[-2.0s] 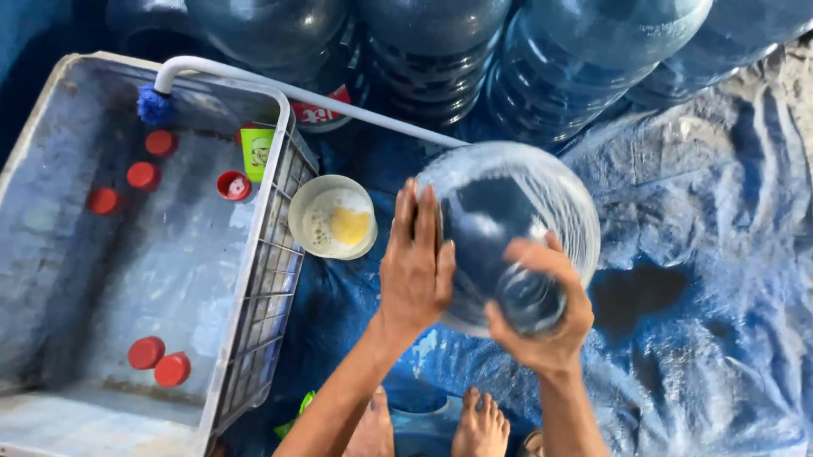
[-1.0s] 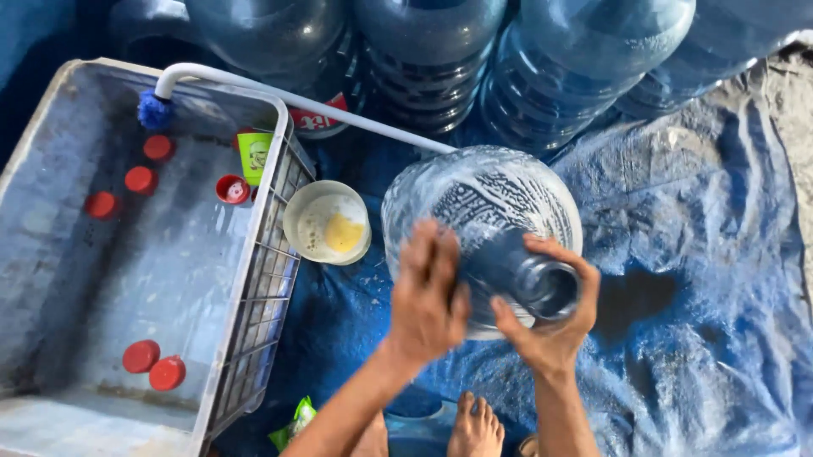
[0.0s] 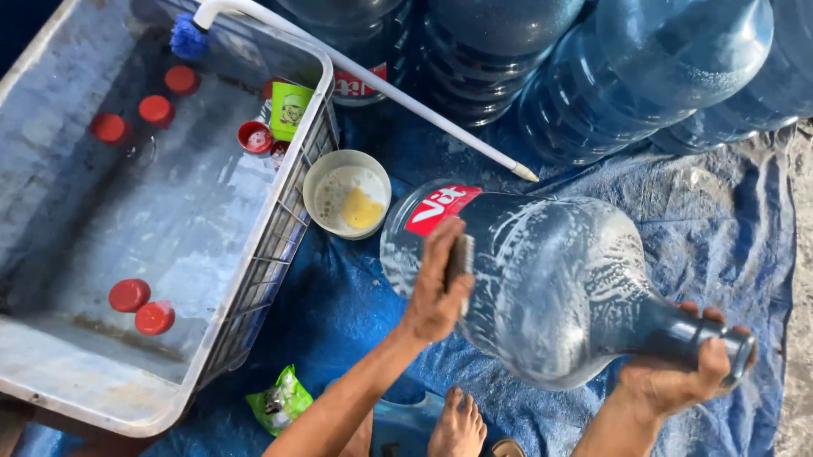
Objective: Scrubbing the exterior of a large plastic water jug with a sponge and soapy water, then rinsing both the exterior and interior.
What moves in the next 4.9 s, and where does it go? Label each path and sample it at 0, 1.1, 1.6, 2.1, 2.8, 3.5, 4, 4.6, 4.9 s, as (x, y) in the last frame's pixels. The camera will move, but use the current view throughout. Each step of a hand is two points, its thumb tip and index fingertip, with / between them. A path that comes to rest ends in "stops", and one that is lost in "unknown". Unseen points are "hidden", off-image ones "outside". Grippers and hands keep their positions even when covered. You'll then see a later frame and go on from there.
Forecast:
large blue plastic water jug: (540, 286) (556, 292) (542, 299) (542, 294) (544, 287) (539, 291) (535, 297) (536, 308) (533, 312)
dark scouring sponge: (462, 267) (393, 249) (402, 252) (412, 257) (460, 272) (431, 279) (445, 264) (489, 281) (478, 271)
left hand: (469, 284)/(465, 222) (397, 260)/(390, 224) (365, 217)/(364, 210) (412, 270)/(408, 239) (454, 292)/(467, 271) (431, 297)/(454, 283) (438, 281)/(459, 257) (487, 303)/(494, 271) (465, 280)/(471, 250)
right hand: (721, 344)/(744, 330) (738, 342)/(726, 317) (723, 338)/(736, 314) (723, 336)/(740, 311) (725, 324)/(720, 304) (713, 325)/(713, 306) (710, 330)/(721, 305) (712, 342)/(721, 309) (707, 348)/(717, 308)

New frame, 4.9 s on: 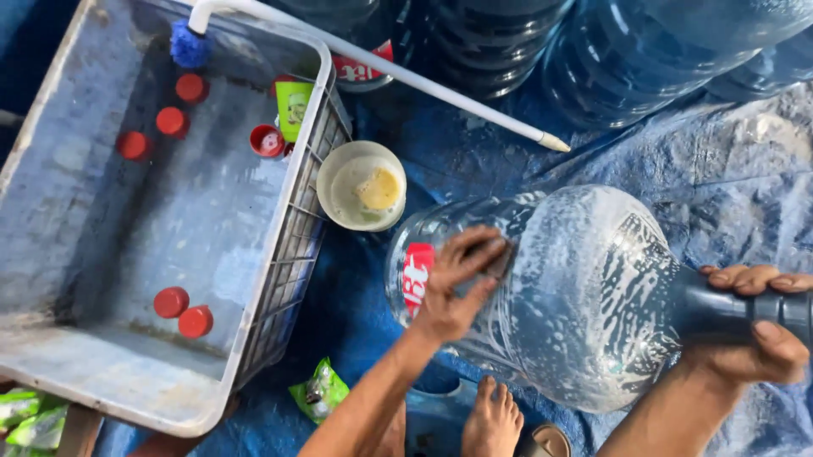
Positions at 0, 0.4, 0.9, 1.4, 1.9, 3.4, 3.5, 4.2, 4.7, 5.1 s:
large blue plastic water jug: (565, 294) (563, 288) (575, 283) (570, 261) (574, 282) (598, 269) (602, 269) (601, 286) (601, 294) (600, 299)
dark scouring sponge: (499, 260) (499, 255) (420, 228) (488, 276) (452, 217) (376, 181) (388, 170) (477, 224) (463, 237) (433, 243)
left hand: (486, 270)/(491, 238) (497, 278)/(502, 243) (425, 236)/(424, 213) (500, 292)/(505, 266) (456, 234)/(458, 205) (369, 169)/(376, 168) (385, 181)/(380, 158) (475, 248)/(490, 204) (488, 262)/(474, 224) (454, 260)/(428, 222)
right hand: (775, 329)/(788, 282) (773, 313)/(784, 267) (785, 320)/(804, 275) (784, 288)/(802, 262) (795, 312)/(802, 285) outside outside outside outside outside

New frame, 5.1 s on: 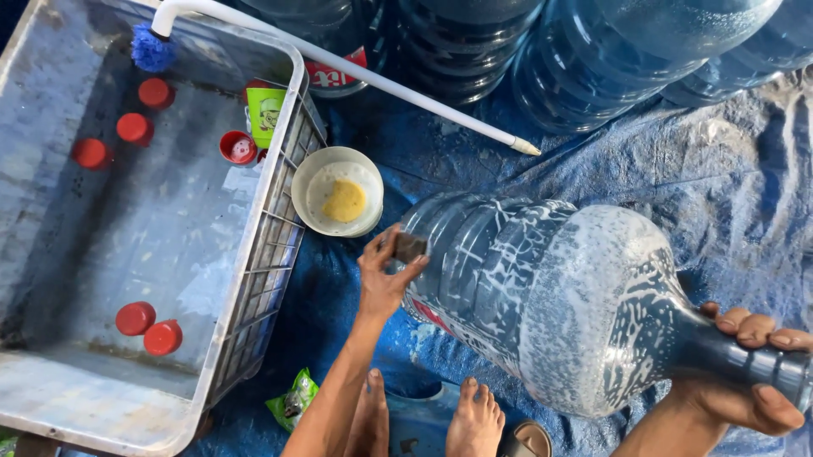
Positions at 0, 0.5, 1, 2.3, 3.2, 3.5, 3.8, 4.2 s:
large blue plastic water jug: (569, 298) (567, 297) (559, 279) (563, 275) (556, 282) (559, 288) (576, 298) (579, 282)
dark scouring sponge: (408, 248) (417, 254) (389, 237) (450, 273) (449, 266) (477, 279) (392, 220) (352, 191)
left hand: (429, 264)/(403, 227) (443, 271)/(422, 235) (406, 244)/(381, 226) (480, 297)/(466, 279) (476, 296)/(457, 249) (503, 322)/(478, 246) (411, 234)/(376, 203) (374, 198)/(337, 190)
right hand: (774, 397)/(781, 340) (774, 386)/(769, 330) (763, 359)/(763, 307) (773, 344)/(765, 291) (758, 356)/(756, 302) (761, 362)/(752, 307) (790, 372)/(773, 322) (812, 346)/(793, 327)

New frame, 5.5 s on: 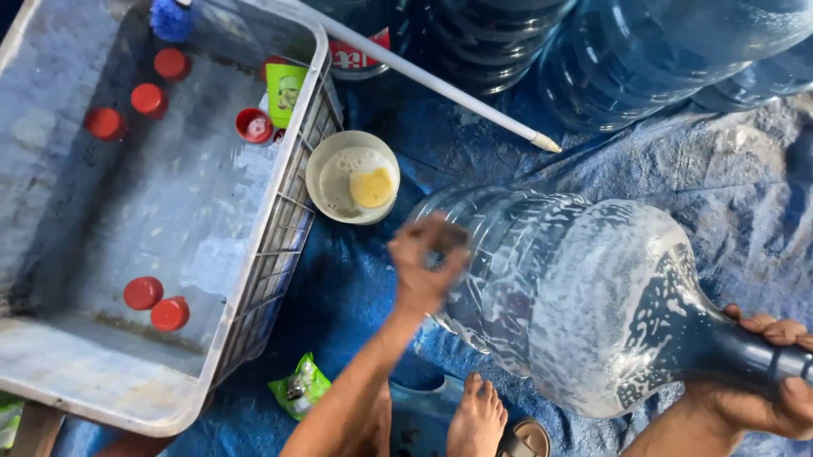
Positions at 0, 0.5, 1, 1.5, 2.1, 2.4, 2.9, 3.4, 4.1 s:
large blue plastic water jug: (584, 298) (580, 291) (577, 293) (569, 302) (574, 287) (579, 283) (573, 276) (586, 275) (591, 263)
dark scouring sponge: (443, 237) (415, 224) (402, 226) (452, 226) (482, 261) (470, 245) (521, 288) (485, 273) (463, 257)
left hand: (463, 254)/(450, 217) (433, 233)/(405, 211) (421, 228)/(404, 216) (480, 239)/(477, 225) (509, 298)/(488, 231) (501, 267)/(498, 254) (542, 343)/(522, 256) (514, 300)/(481, 234) (493, 274)/(452, 229)
right hand: (803, 387)/(803, 337) (795, 378)/(796, 327) (794, 381)/(794, 325) (778, 384)/(778, 326) (799, 357)/(791, 309) (808, 356)/(791, 312) (798, 330)/(795, 289) outside/(806, 300) outside/(798, 294)

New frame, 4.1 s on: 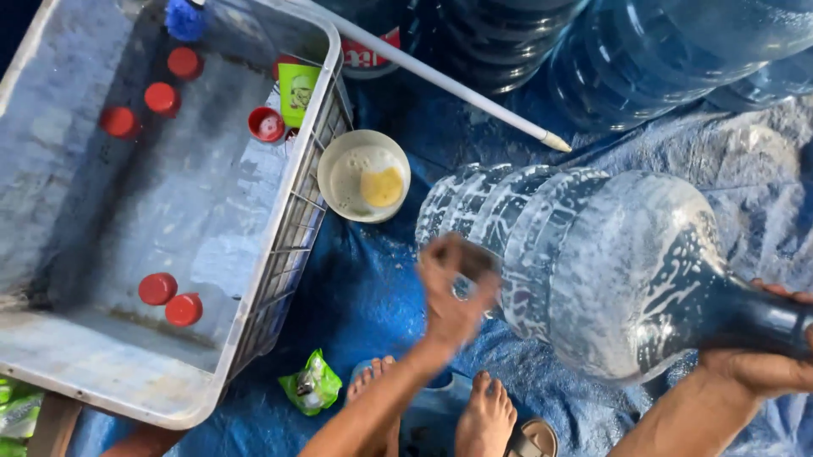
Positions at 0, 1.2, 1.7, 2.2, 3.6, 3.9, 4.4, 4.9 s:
large blue plastic water jug: (597, 269) (597, 275) (602, 283) (588, 300) (574, 321) (563, 312) (570, 310) (584, 299)
dark scouring sponge: (470, 260) (383, 174) (382, 184) (559, 288) (456, 221) (518, 230) (476, 241) (417, 225)
left hand: (500, 279)/(460, 232) (408, 176)/(360, 161) (406, 192)/(379, 174) (591, 339)/(565, 249) (478, 234)/(456, 206) (536, 263)/(522, 211) (497, 261)/(488, 222) (436, 234)/(410, 210)
right hand: outside/(805, 304) outside outside outside (791, 387)/(808, 344) (783, 368)/(806, 321) (801, 375)/outside outside

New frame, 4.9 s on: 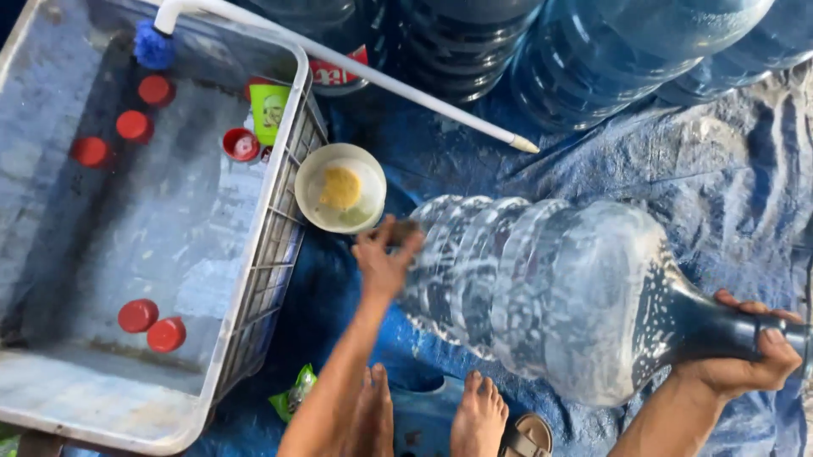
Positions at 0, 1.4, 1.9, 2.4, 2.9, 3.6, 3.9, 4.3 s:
large blue plastic water jug: (565, 294) (576, 266) (578, 268) (590, 258) (584, 272) (572, 279) (566, 294) (567, 298)
dark scouring sponge: (401, 234) (481, 270) (493, 297) (359, 187) (380, 200) (401, 217) (451, 246) (429, 230)
left hand: (420, 241)/(394, 220) (512, 290)/(479, 245) (518, 340)/(488, 268) (383, 188)/(340, 175) (403, 207)/(372, 184) (419, 217)/(390, 210) (466, 263)/(452, 228) (454, 243)/(427, 207)
right hand: (779, 339)/(782, 312) (784, 301)/(778, 287) (787, 298)/(788, 292) (808, 366)/(803, 318) (800, 343)/(782, 326) (776, 349)/(791, 315) (775, 357)/(785, 319) (770, 364)/(780, 325)

